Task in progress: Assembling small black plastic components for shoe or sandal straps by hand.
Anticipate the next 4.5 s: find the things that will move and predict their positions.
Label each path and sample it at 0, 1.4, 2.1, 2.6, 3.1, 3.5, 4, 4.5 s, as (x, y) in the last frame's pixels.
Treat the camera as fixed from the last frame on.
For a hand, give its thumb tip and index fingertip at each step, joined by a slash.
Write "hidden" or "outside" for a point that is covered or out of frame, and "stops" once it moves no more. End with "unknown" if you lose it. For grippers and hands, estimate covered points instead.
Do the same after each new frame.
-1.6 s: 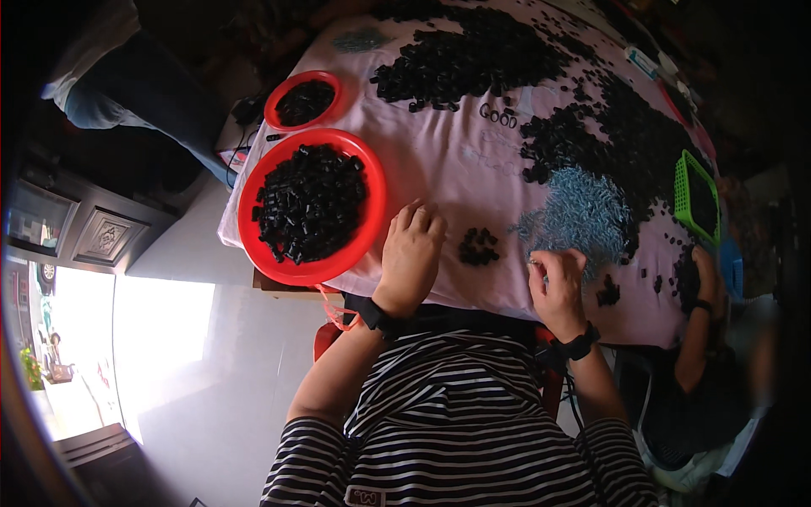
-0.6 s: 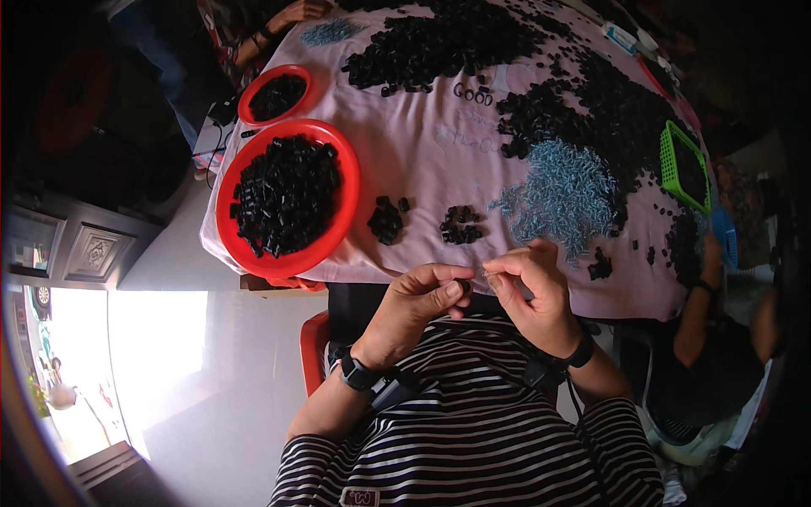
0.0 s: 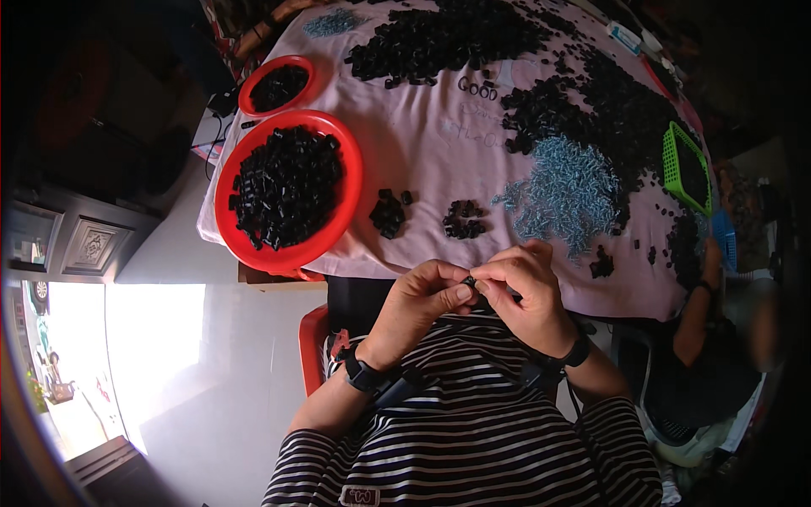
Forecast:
small black plastic insert: hidden hidden (492, 270) (476, 279) (475, 279) (474, 281) hidden hidden
right hand: (486, 280)/(479, 276) (488, 238)/(489, 225) (503, 272)/(490, 258) (487, 280)/(478, 269) (484, 281)/(478, 270) (482, 289)/(477, 271) (473, 304)/(470, 268) (466, 303)/(470, 274)

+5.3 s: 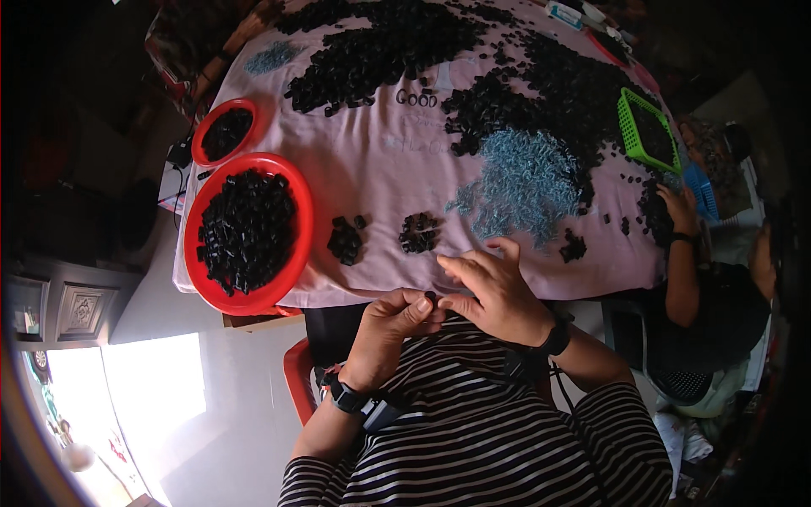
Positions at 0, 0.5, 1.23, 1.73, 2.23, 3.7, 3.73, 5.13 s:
small black plastic housing: (431, 297) (412, 293) hidden hidden hidden hidden hidden hidden
left hand: (423, 300)/(432, 302) (396, 289)/(422, 284) (389, 255)/(394, 258) (365, 232)/(363, 225) (392, 222)/(367, 223) (420, 299)/(431, 291) (424, 297)/(432, 289) (435, 303)/(434, 288)
right hand: (448, 292)/(449, 262) (500, 209)/(500, 205) (480, 225)/(477, 219) (497, 224)/(493, 214) (491, 214)/(491, 207) (450, 282)/(444, 274) (449, 283)/(443, 274) (455, 247)/(444, 234)

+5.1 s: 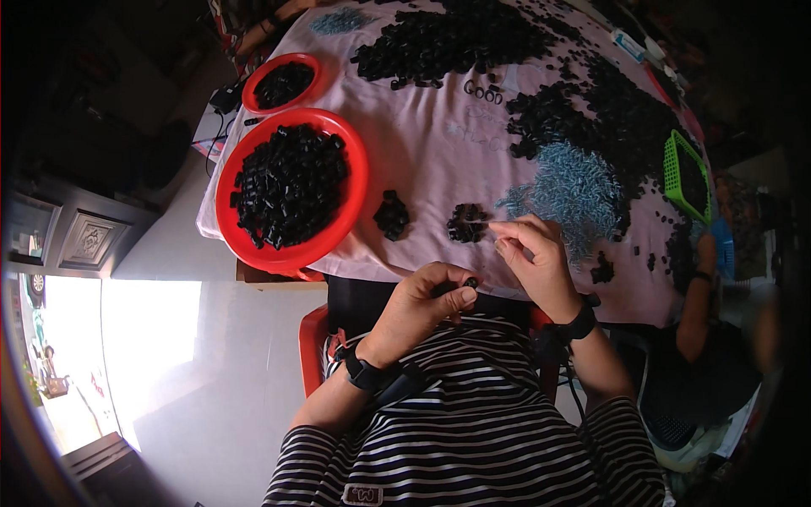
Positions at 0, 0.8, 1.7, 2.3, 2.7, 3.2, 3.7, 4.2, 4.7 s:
small black plastic insert: hidden (492, 256) (476, 276) hidden hidden hidden hidden hidden hidden
left hand: (473, 295)/(473, 281) (473, 295)/(473, 284) (473, 297)/(471, 288) (468, 291)/(472, 292) (473, 291)/(473, 297) (475, 294)/(476, 305) (472, 291)/(474, 309) (468, 284)/(470, 302) (459, 276)/(474, 270)
right hand: (500, 245)/(494, 229) (494, 260)/(491, 247) (482, 282)/(478, 271) (472, 304)/(476, 274) (472, 309)/(476, 282) (472, 308)/(478, 290) (477, 306)/(485, 290) (470, 306)/(477, 284) (508, 216)/(515, 217)

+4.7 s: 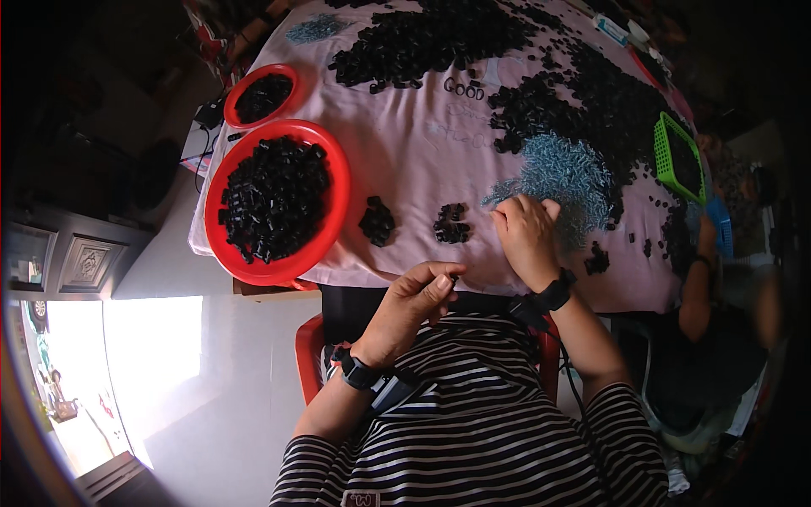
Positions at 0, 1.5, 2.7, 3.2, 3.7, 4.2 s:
small blue metal spring: hidden hidden (478, 268) (475, 268) (464, 287) hidden
left hand: (447, 277)/(463, 270) (389, 239)/(383, 205) (430, 254)/(454, 262) (441, 269)/(459, 271) (441, 270)/(458, 279) (440, 269)/(452, 268)
right hand: (497, 212)/(503, 212) (534, 216)/(534, 215) (486, 267)/(484, 260) (482, 272)/(478, 262) (479, 283)/(473, 274) (475, 280)/(468, 274)

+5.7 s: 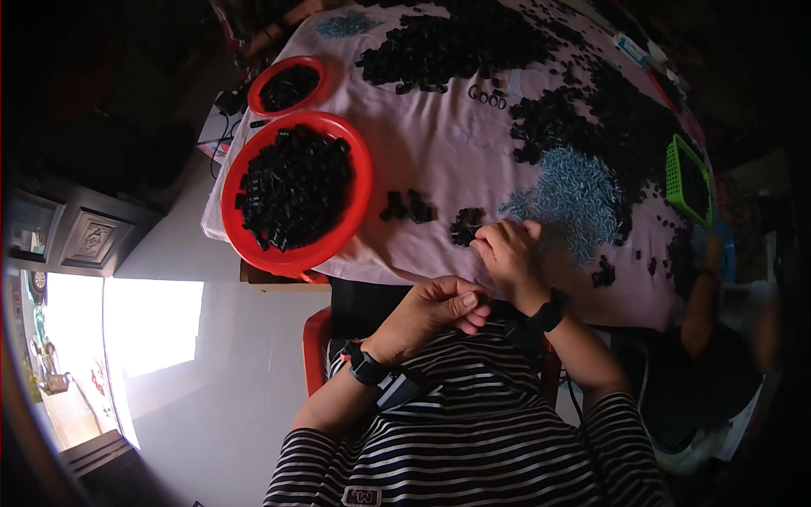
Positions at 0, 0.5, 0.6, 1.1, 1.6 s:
left hand: (471, 295)/(485, 294) (456, 281)/(477, 278) (456, 283)/(478, 279) (468, 291)/(480, 286) (470, 291)/(479, 289)
right hand: (476, 244)/(482, 238) (501, 254)/(499, 242) (504, 262)/(501, 249) (496, 285)/(492, 269) (490, 287)/(484, 276)

